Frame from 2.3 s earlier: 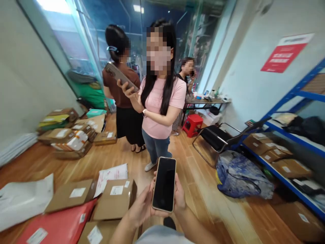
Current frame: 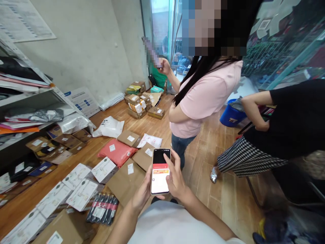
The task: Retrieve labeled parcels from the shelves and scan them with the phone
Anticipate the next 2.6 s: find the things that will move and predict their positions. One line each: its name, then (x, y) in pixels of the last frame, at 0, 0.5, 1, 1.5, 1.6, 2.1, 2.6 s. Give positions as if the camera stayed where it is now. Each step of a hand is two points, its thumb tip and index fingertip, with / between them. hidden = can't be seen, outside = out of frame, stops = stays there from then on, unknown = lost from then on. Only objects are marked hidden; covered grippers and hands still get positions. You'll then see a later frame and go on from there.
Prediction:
left hand: (150, 173)/(152, 162) (153, 176)/(152, 162) (157, 190)/(149, 162) (158, 186)/(153, 162) (159, 186)/(153, 162) (159, 189)/(153, 162) (157, 189)/(154, 161)
right hand: (168, 175)/(166, 155) (169, 173)/(172, 153) (165, 175)/(162, 163) (163, 188)/(163, 164) (164, 187)/(163, 165) (162, 180)/(162, 167) (173, 162)/(167, 157)

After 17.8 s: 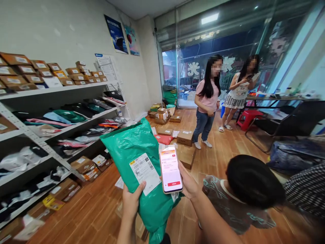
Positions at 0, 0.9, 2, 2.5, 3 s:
smartphone: (171, 169) (150, 147) (156, 140) (169, 133) (191, 126)
green plastic mailer bag: (142, 174) (142, 146) (144, 139) (157, 132) (178, 120)
left hand: (143, 181)/(135, 174) (140, 150)/(139, 144) (143, 142)/(142, 139) (157, 136)/(155, 134) (178, 123)/(175, 121)
right hand: (177, 164)/(171, 159) (145, 155)/(153, 141) (151, 145)/(161, 135) (169, 134)/(172, 131) (192, 125)/(193, 124)

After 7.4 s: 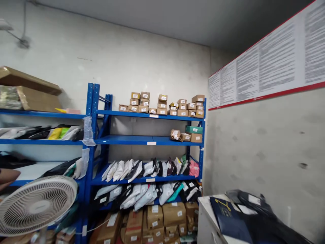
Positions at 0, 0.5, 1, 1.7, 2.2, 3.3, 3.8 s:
smartphone: hidden hidden (162, 147) (157, 137) stops
long printed cardboard box labeled 3028: (135, 102) (135, 102) (135, 102) (136, 102) (136, 102) hidden (130, 142)
small yellow-taped box labeled 3029: (136, 96) (136, 96) (136, 96) (136, 96) (136, 94) (136, 104) (136, 104)

